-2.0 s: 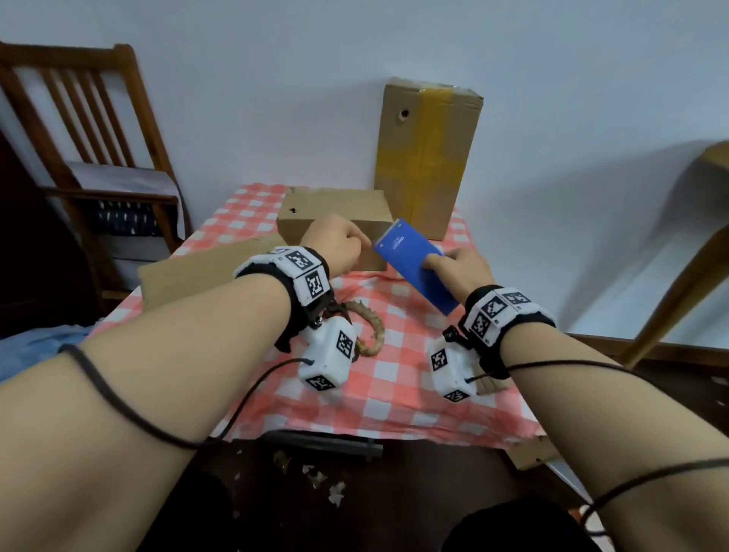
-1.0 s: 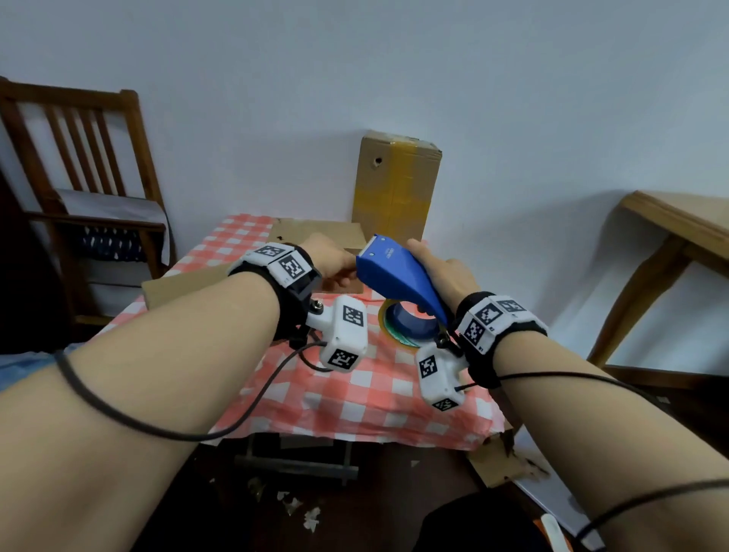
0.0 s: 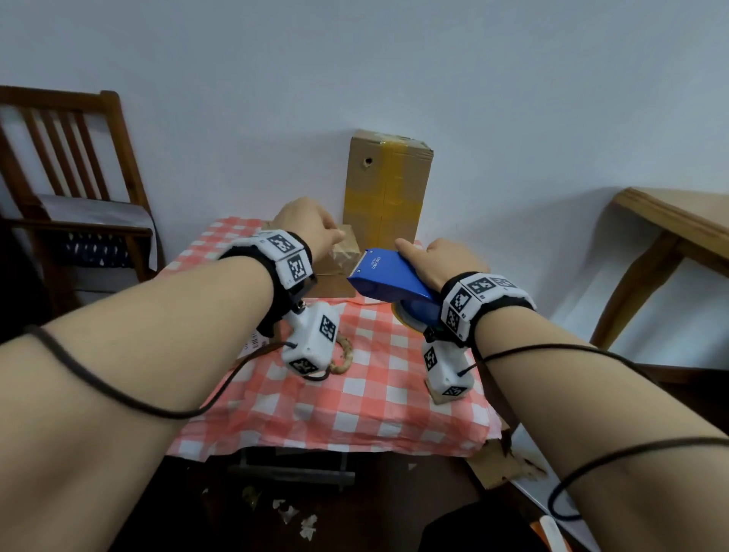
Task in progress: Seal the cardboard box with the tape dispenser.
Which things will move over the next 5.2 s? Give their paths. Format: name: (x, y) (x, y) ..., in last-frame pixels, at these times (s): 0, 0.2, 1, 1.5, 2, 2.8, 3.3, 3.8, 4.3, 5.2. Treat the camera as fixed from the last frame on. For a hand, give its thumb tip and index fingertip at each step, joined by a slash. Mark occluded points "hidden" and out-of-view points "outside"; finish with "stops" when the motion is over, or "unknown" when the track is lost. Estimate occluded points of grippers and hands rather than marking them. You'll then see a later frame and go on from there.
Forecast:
blue tape dispenser: (394, 281) (408, 292) (340, 305) stops
small cardboard box with shipping label: (260, 341) (260, 341) (260, 341) (260, 341) (260, 341) (260, 341) (260, 341) (146, 337) (156, 341) (169, 327)
strip of clear tape: (343, 257) (341, 257) (333, 259) (299, 261) (269, 265) (236, 277) (240, 280) (243, 292) (242, 294) hidden
left hand: (344, 229)/(338, 235) (367, 195)/(361, 200) (319, 250)/(321, 256) (282, 246)/(289, 254) (163, 238)/(169, 253) (211, 268)/(231, 258) (216, 285)/(245, 274) (247, 323)/(242, 306) (241, 309)/(242, 300) (243, 326)/(227, 264)
right hand: (400, 241)/(423, 277) (413, 251)/(436, 275) (375, 272)/(370, 279) (310, 264)/(313, 266) (287, 267)/(289, 269) (257, 273)/(247, 276) (257, 284)/(253, 283) (252, 291)/(253, 291) (251, 295)/(256, 295) (247, 287)/(281, 282)

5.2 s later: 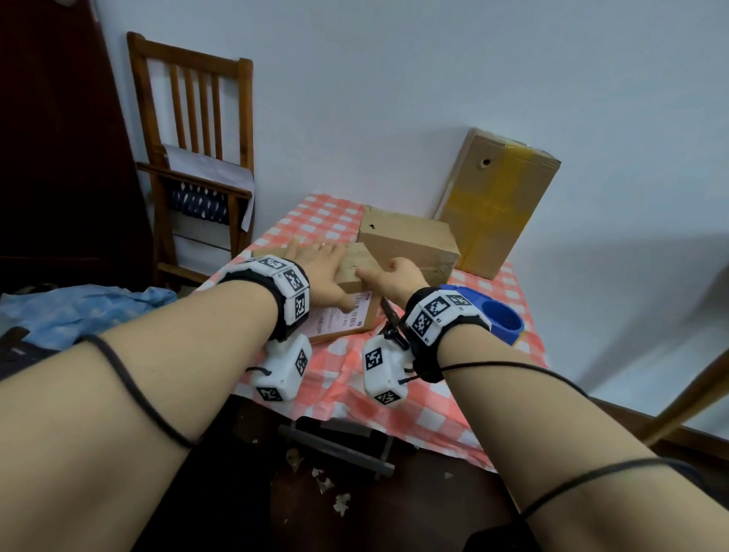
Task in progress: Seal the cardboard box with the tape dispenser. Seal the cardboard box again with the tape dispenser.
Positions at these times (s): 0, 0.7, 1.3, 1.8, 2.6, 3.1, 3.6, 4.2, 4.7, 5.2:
blue tape dispenser: (490, 313) (490, 313) (490, 313) (490, 313) (490, 313) (490, 313) (490, 313) (483, 313) (527, 297) (535, 299)
small cardboard box with shipping label: (327, 294) (323, 292) (328, 292) (331, 292) (335, 289) (337, 288) (340, 290) (352, 315) stops
left hand: (351, 303)/(342, 240) (348, 322)/(337, 240) (352, 314)/(337, 244) (363, 275)/(350, 252) (349, 302)/(328, 241) (350, 302)/(330, 242) (372, 283)/(362, 252) (411, 279)/(430, 258) (433, 257)/(433, 274) (468, 274)/(467, 285)
right hand: (361, 266)/(386, 268) (354, 253)/(370, 276) (358, 274)/(363, 283) (362, 271)/(366, 288) (359, 254)/(370, 275) (353, 262)/(364, 283) (369, 273)/(368, 288) (476, 328)/(483, 333) (534, 280)/(536, 308) (532, 265)/(526, 293)

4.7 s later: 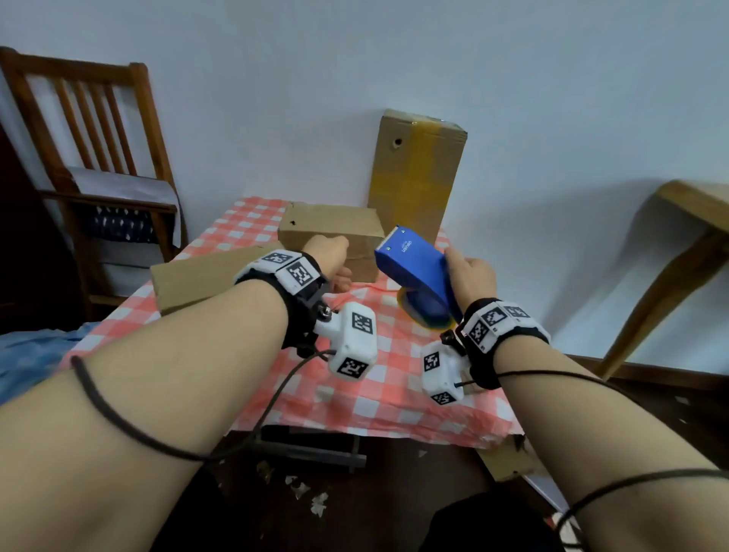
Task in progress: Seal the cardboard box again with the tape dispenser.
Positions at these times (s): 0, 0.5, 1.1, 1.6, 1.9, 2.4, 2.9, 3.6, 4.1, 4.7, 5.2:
blue tape dispenser: (417, 271) (418, 272) (410, 265) (415, 256) (415, 261) (412, 258) (408, 275) (359, 295) stops
strip of clear tape: hidden hidden hidden (353, 234) (347, 239) (351, 225) (360, 211) (332, 223) (317, 233) (271, 239) (259, 252)
left hand: (345, 244)/(348, 262) (375, 256)/(370, 268) (362, 256)/(361, 249) (346, 227)/(336, 211) (328, 224)/(315, 205) (333, 208)/(319, 183) (348, 192)/(358, 177) (295, 192)/(311, 175) (188, 191)/(201, 169) (258, 237)/(249, 242) (249, 254)/(242, 257)
right hand: (446, 251)/(449, 279) (436, 238)/(436, 266) (435, 233)/(443, 259) (446, 220)/(463, 252) (443, 220)/(454, 259) (443, 224)/(451, 256) (419, 271)/(438, 275) (343, 229)/(346, 233) (336, 233)/(343, 226) (291, 233)/(287, 226) (270, 246)/(278, 248)

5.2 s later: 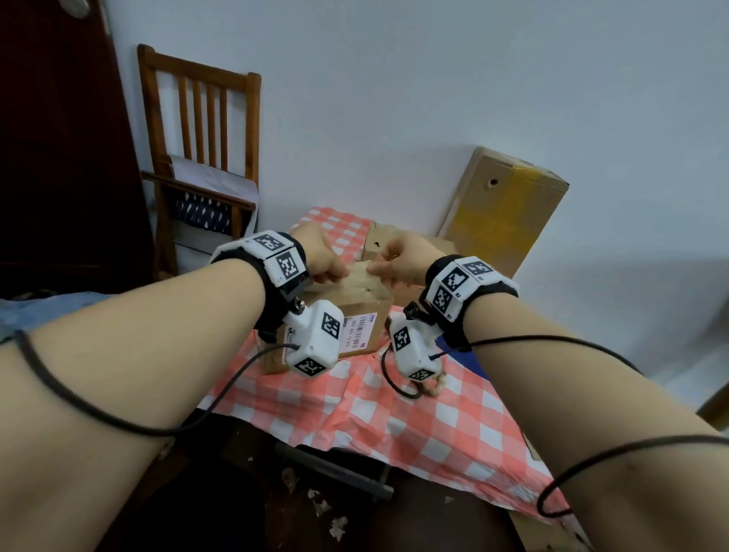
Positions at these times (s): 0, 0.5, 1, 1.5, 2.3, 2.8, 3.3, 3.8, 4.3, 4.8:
left hand: (349, 273)/(340, 275) (338, 282)/(336, 270) (364, 343)/(362, 263) (359, 343)/(357, 264) (366, 333)/(347, 266) (343, 330)/(318, 263) (340, 333)/(314, 255) (339, 333)/(313, 255) (336, 327)/(313, 256) (337, 326)/(313, 256)
right hand: (368, 269)/(377, 273) (361, 283)/(374, 289) (371, 276)/(381, 291) (367, 266)/(390, 271) (369, 272)/(377, 297) (339, 283)/(363, 289) (373, 274)/(380, 298) (380, 275)/(383, 295) (330, 287)/(328, 281) (342, 293)/(339, 294)

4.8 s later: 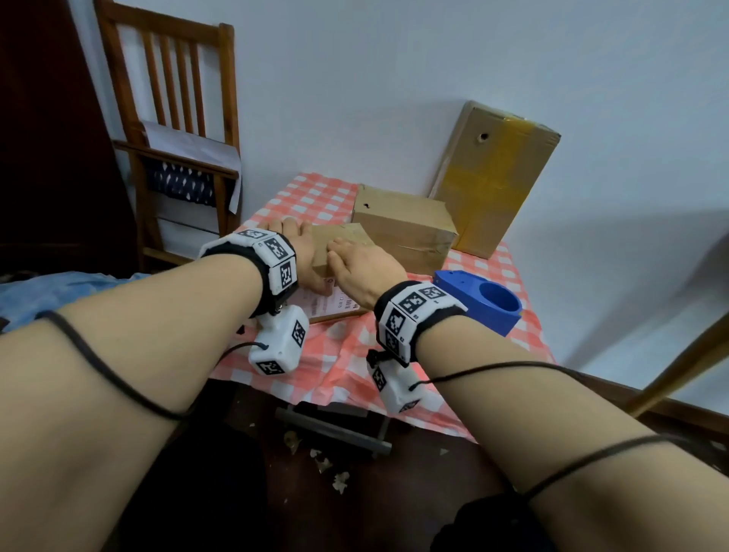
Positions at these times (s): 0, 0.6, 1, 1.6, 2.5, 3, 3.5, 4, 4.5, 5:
small cardboard box with shipping label: (319, 273) (317, 274) (323, 271) (328, 271) (327, 270) (326, 270) (330, 269) (328, 268) (330, 269) (324, 238)
left hand: (330, 286)/(301, 218) (327, 287)/(299, 218) (333, 291)/(304, 218) (332, 292)/(305, 217) (333, 292)/(305, 218) (333, 293)/(305, 218) (333, 294)/(306, 219) (332, 292)/(305, 218) (336, 293)/(306, 217) (334, 269)/(287, 175)
right hand: (333, 251)/(330, 254) (324, 252)/(328, 265) (345, 243)/(353, 259) (356, 240)/(370, 265) (353, 237)/(373, 261) (366, 237)/(379, 258) (370, 236)/(382, 260) (358, 235)/(377, 260) (378, 238)/(384, 257) (353, 197)/(355, 228)

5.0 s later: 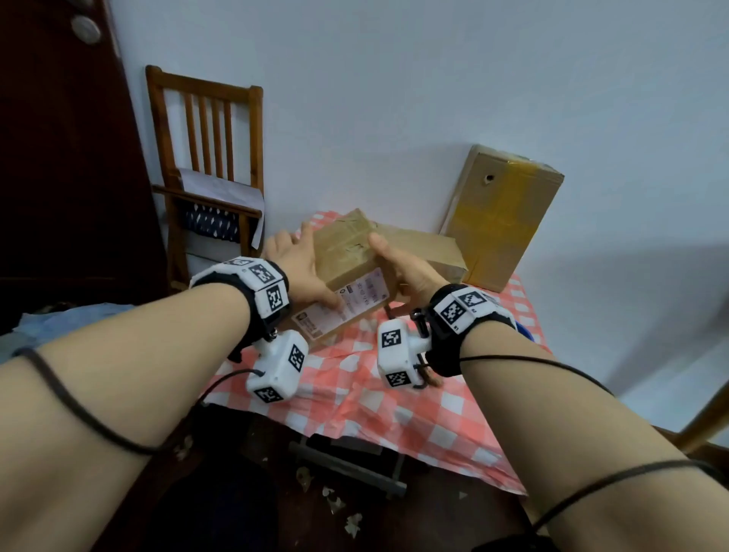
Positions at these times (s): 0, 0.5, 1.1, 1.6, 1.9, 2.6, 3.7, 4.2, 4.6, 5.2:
small cardboard box with shipping label: (337, 277) (344, 290) (357, 262) (344, 254) (351, 257) (338, 238) (357, 239) (354, 253) (330, 250) (311, 262)
left hand: (347, 305)/(305, 219) (341, 255)/(324, 259) (378, 293)/(339, 218) (352, 291)/(310, 218) (347, 286)/(297, 229) (343, 290)/(285, 200) (339, 292)/(310, 204) (317, 257)/(317, 263) (297, 255)/(270, 268) (299, 303)/(249, 219)
right hand: (364, 239)/(366, 267) (373, 268)/(382, 271) (375, 251)/(380, 252) (417, 213)/(397, 236) (395, 224)/(382, 246) (374, 260)/(375, 244) (412, 245)/(410, 258) (391, 259)/(407, 251) (377, 267)/(394, 242) (357, 268)/(347, 234)

